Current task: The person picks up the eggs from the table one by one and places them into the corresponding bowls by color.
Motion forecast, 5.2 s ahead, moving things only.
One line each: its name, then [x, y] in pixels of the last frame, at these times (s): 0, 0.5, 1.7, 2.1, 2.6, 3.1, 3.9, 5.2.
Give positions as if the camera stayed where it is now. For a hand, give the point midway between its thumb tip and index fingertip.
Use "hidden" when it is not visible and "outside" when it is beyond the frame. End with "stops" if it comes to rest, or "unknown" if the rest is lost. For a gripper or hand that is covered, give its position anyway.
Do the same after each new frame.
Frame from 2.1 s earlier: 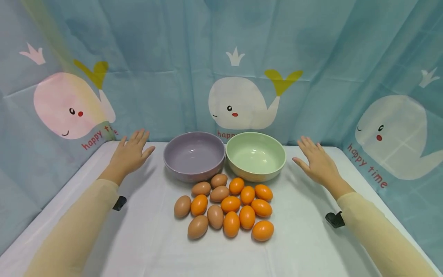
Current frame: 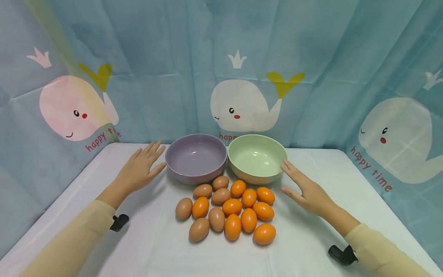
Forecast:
right hand: [278, 179] [277, 183] [273, 186] [269, 189] [266, 191] [265, 194] [266, 194] [269, 187]

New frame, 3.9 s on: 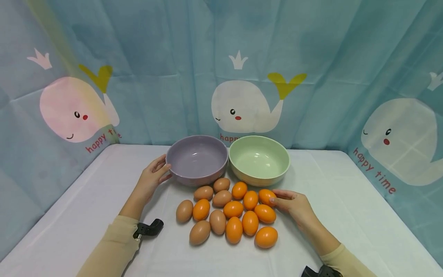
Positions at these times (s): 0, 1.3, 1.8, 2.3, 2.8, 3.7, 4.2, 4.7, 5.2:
orange egg: [268, 198] [270, 191] [267, 183] [266, 168] [262, 161] [249, 162] [249, 166] stops
right hand: [268, 196] [271, 189] [268, 180] [267, 164] [261, 158] [247, 160] [246, 164] stops

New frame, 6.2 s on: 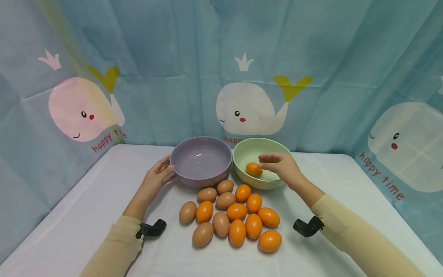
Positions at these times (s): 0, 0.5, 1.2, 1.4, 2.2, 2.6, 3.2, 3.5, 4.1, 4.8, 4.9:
orange egg: [269, 217] [269, 217] [269, 217] [269, 217] [269, 217] [269, 217] [269, 217] [269, 217] [269, 212] [262, 196] [262, 194]
right hand: [256, 161] [265, 174] [270, 185] [272, 190] [268, 204] [266, 209] [265, 215] [266, 215] [267, 209] [260, 193] [260, 190]

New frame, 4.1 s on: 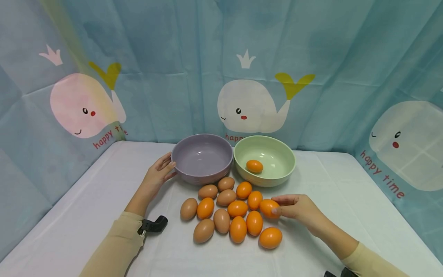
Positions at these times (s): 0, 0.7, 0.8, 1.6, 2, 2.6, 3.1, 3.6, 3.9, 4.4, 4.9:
orange egg: [270, 209] [263, 194] [263, 192] [261, 167] [259, 159] [261, 153] [260, 152] [259, 150] [258, 151] [258, 154] [258, 156]
right hand: [267, 207] [261, 191] [261, 188] [259, 165] [258, 157] [258, 150] [259, 148] [257, 147] [256, 149] stops

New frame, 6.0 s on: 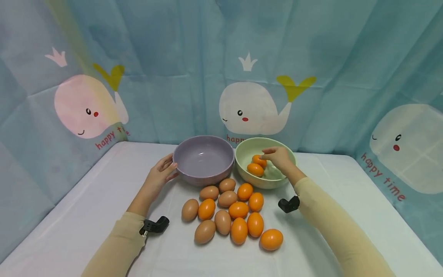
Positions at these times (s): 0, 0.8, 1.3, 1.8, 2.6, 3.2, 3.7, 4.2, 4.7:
orange egg: [271, 240] [271, 240] [271, 240] [271, 240] [272, 241] [273, 238] [272, 229] [270, 209] [269, 186]
right hand: [258, 155] [267, 181] [269, 206] [270, 225] [268, 239] [271, 236] [270, 226] [268, 206] [269, 182]

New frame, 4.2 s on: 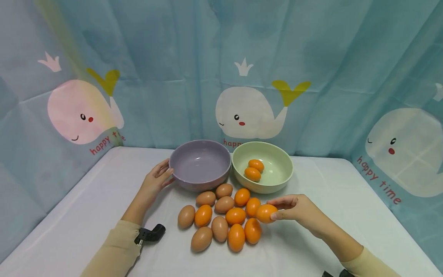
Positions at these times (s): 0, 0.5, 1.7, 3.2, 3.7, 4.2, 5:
orange egg: [267, 214] [266, 190] [253, 162] [250, 165] [249, 168] [249, 169] [254, 174]
right hand: [265, 211] [266, 187] [251, 159] [246, 163] [246, 166] [246, 166] [256, 167]

